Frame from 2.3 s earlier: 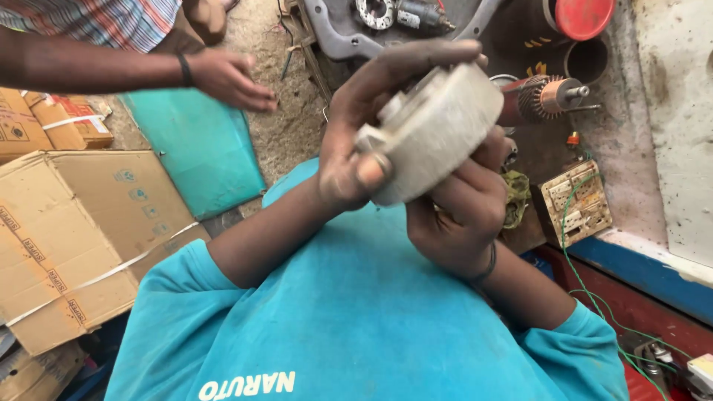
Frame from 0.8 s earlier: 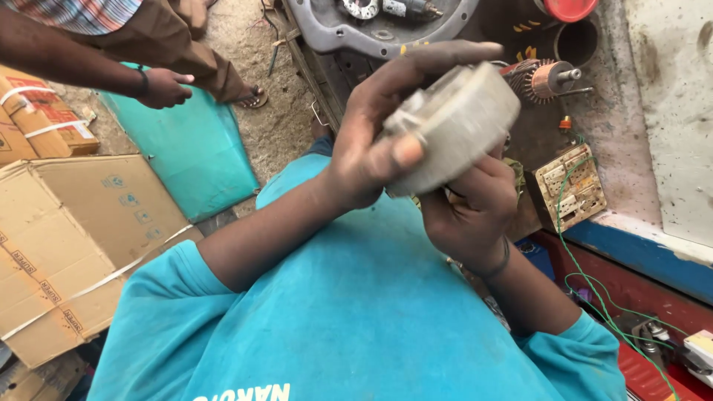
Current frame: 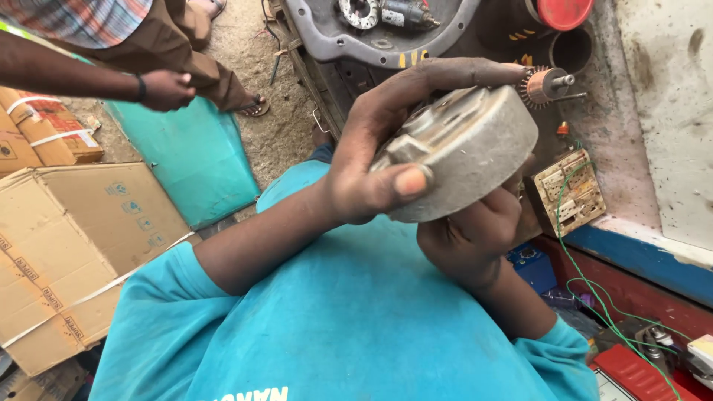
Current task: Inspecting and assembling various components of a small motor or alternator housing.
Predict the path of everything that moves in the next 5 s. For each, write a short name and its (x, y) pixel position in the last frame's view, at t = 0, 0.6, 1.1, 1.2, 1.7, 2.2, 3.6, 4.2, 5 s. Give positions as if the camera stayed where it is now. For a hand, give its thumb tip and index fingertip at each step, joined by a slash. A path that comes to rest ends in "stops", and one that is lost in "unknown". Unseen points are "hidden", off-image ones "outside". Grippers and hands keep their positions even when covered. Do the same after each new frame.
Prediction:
round grey metal motor end cover: (462, 151) (435, 125) (429, 134) (431, 138) (423, 142) (419, 141) (422, 136) (421, 129) (407, 119)
left hand: (414, 182)/(484, 86) (388, 131)/(456, 61) (391, 192)/(444, 72) (395, 195)/(448, 77) (408, 193)/(442, 82) (391, 179)/(441, 80) (392, 159)/(442, 78) (402, 139)/(436, 80) (386, 114)/(418, 83)
right hand: (415, 182)/(423, 169) (431, 165)/(431, 165) (443, 165)/(444, 171) (444, 168)/(444, 170) (410, 165)/(418, 152) (405, 170)/(410, 156) (401, 168)/(396, 157) (393, 171)/(395, 158) (395, 170)/(390, 168)

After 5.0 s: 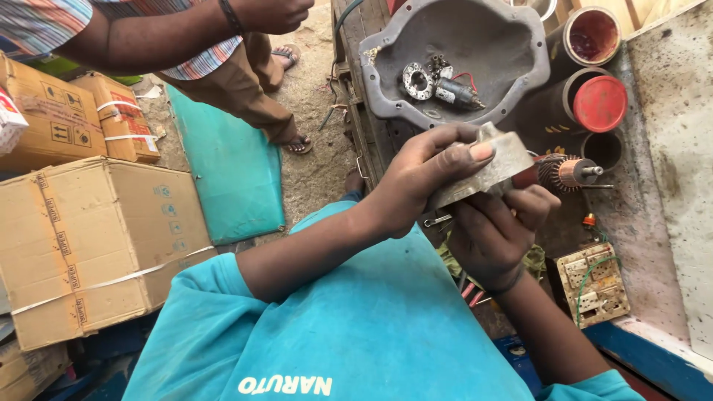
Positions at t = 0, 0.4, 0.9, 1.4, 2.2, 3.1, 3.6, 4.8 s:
round grey metal motor end cover: (481, 167) (487, 160) (498, 153) (503, 168) (505, 162) (485, 156) (484, 158) (515, 178)
left hand: (472, 156)/(492, 144) (470, 153)/(496, 130) (466, 159)/(506, 114) (465, 179)/(518, 116) (459, 162)/(519, 116) (470, 151)/(482, 121) (464, 156)/(488, 121) (471, 190)/(519, 125)
right hand: (454, 210)/(451, 207) (445, 198)/(452, 193) (451, 190)/(452, 177) (448, 196)/(466, 181) (447, 198)/(453, 185) (444, 192)/(452, 182) (441, 191)/(452, 181) (469, 206)/(472, 200)

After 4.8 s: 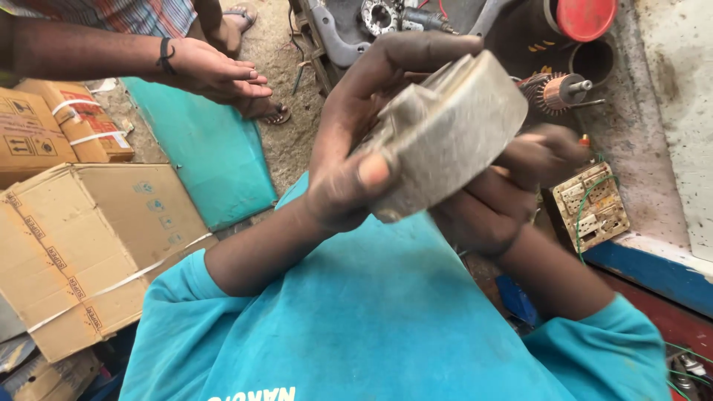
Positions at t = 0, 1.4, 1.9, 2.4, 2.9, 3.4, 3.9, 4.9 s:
round grey metal motor end cover: (448, 134) (416, 148) (392, 117) (393, 142) (407, 159) (410, 144) (394, 136) (401, 131)
small dark piece of sandpaper: hidden hidden (445, 168) (424, 173) hidden hidden hidden hidden
left hand: (378, 171)/(452, 55) (336, 233)/(416, 33) (366, 152)/(378, 39) (353, 154)/(406, 93) (375, 181)/(431, 105) (379, 168)/(427, 90) (356, 164)/(414, 79) (353, 160)/(422, 62)
right hand: (421, 166)/(422, 159) (452, 179)/(466, 166) (456, 176)/(467, 167) (429, 178)/(429, 180) (415, 200)/(420, 193) (404, 188)/(419, 179) (401, 185)/(395, 172) (394, 175)/(398, 172)

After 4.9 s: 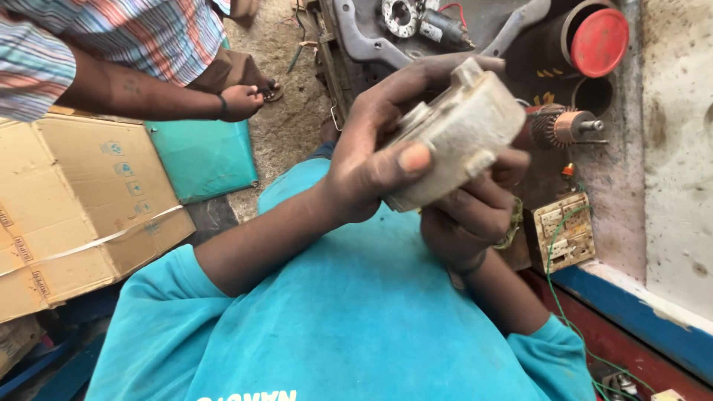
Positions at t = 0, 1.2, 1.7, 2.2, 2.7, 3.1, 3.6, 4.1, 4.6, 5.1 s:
round grey metal motor end cover: (457, 138) (450, 140) (455, 136) (459, 154) (463, 145) (475, 145) (471, 143) (476, 147) (486, 165) (493, 184)
left hand: (414, 164)/(481, 67) (407, 164)/(474, 74) (411, 162)/(474, 70) (401, 189)/(493, 69) (406, 180)/(491, 73) (412, 181)/(510, 67) (412, 171)/(501, 70) (418, 168)/(509, 79) (420, 204)/(516, 85) (452, 201)/(515, 115)
right hand: (415, 177)/(419, 175) (421, 179)/(423, 171) (436, 166)/(440, 161) (434, 181)/(444, 179) (442, 185)/(446, 181) (450, 182)/(450, 183) (446, 194)/(444, 185) (440, 195)/(430, 194) (432, 209)/(430, 206) (433, 228)/(439, 221)

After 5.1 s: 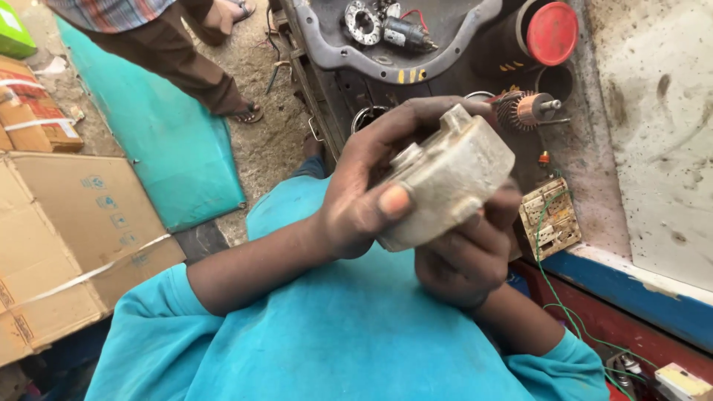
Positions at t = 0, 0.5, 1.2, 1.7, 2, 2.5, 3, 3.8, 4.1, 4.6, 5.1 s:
round grey metal motor end cover: (446, 180) (441, 165) (427, 151) (435, 169) (444, 167) (447, 180) (449, 181) (464, 208) (471, 167) (482, 105) (464, 96)
left hand: (401, 200)/(463, 115) (400, 178)/(455, 110) (380, 179)/(439, 89) (399, 199)/(450, 102) (404, 197)/(453, 95) (407, 210)/(461, 101) (403, 203)/(467, 112) (388, 277)/(491, 88) (415, 220)/(486, 45) (433, 133)/(489, 9) (462, 100)/(464, 32)
right hand: (410, 231)/(414, 223) (415, 211)/(417, 192) (406, 216)/(410, 212) (402, 219)/(415, 207) (408, 205)/(417, 198) (417, 209)/(417, 206) (427, 218)/(428, 218) (456, 230)/(466, 214) (452, 214)/(460, 194) (439, 204)/(455, 187) (499, 162)/(504, 159)

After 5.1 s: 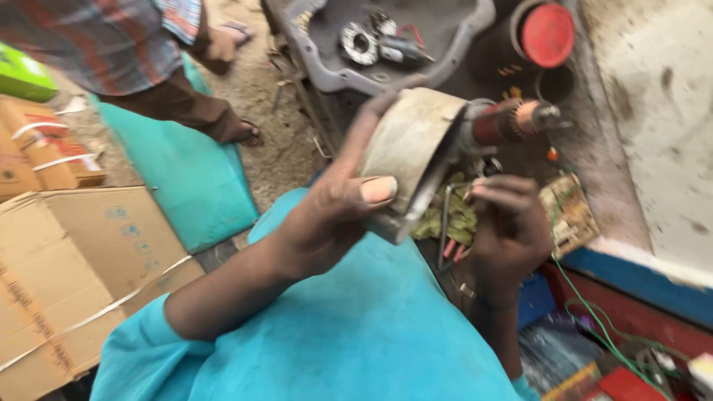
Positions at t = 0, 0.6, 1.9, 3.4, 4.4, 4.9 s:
round grey metal motor end cover: (410, 162) (373, 191) (409, 209) (391, 187) (370, 197) (368, 231)
small dark piece of sandpaper: (470, 192) (410, 200) hidden hidden hidden (439, 219)
left hand: (393, 187)/(412, 86) (353, 170)/(380, 109) (413, 207)/(416, 154) (383, 193)/(408, 137) (351, 203)/(394, 145) (334, 271)/(391, 153)
right hand: (476, 195)/(479, 193) (418, 204)/(419, 208) (401, 236)/(407, 230) (396, 212)/(392, 213) (380, 227)/(371, 226) (462, 219)/(471, 209)

